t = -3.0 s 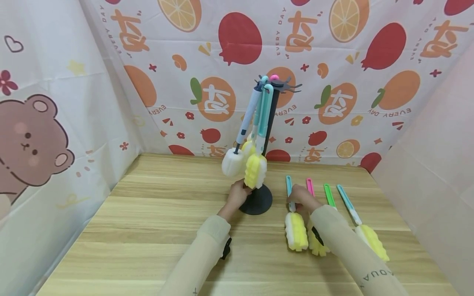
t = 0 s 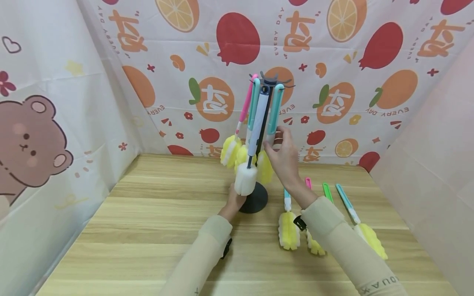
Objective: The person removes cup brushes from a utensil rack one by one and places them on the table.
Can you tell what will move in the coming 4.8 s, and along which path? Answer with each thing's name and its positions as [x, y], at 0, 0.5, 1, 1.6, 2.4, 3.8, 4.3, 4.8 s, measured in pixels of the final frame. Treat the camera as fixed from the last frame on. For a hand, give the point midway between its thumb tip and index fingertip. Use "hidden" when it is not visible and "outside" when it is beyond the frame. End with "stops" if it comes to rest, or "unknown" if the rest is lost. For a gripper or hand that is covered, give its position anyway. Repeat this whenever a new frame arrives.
teal-handled yellow sponge brush: [271, 136] [275, 135] [280, 142] [277, 165] [270, 205] [271, 213] stops
right hand: [257, 135] [260, 133] [266, 140] [263, 157] [258, 198] [258, 187] [248, 139] [246, 138]

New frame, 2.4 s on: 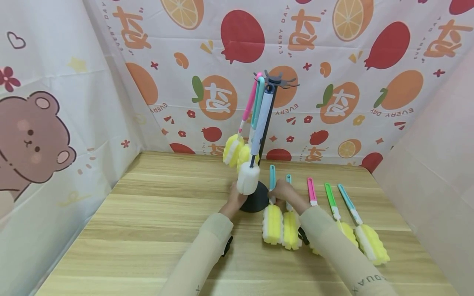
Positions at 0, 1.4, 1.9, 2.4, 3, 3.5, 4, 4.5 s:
white sponge brush with pale blue handle: [258, 139] [258, 139] [258, 139] [258, 140] [259, 140] [256, 140] [232, 151] [211, 182]
left hand: [235, 186] [229, 185] [212, 160] [247, 144] [247, 141] [244, 143] [221, 151] [200, 174]
right hand: [260, 197] [260, 186] [251, 139] [249, 137] stops

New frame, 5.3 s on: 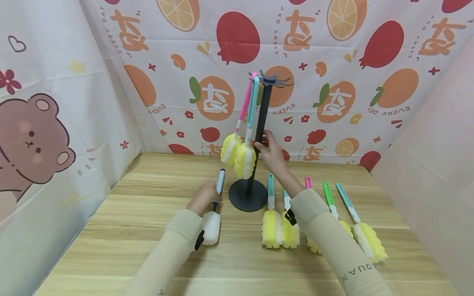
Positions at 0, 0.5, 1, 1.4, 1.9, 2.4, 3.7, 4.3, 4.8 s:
teal-handled yellow sponge brush: [250, 130] [250, 130] [250, 130] [250, 130] [252, 130] [249, 128] [249, 132] [239, 142] [211, 156]

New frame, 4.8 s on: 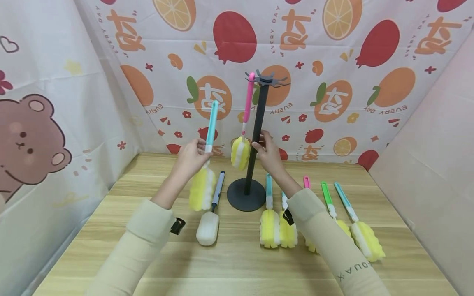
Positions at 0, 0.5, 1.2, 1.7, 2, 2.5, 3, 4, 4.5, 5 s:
teal-handled yellow sponge brush: [207, 155] [190, 187] [196, 202] [196, 203] [195, 203] [187, 235] stops
pink-handled yellow sponge brush: [245, 123] [245, 123] [245, 123] [245, 123] [245, 123] [245, 123] [246, 121] [245, 118] [240, 116] [221, 119]
left hand: [196, 149] [180, 179] [183, 193] [184, 196] [185, 193] [208, 131] [232, 123] [231, 120] [224, 118] [208, 119]

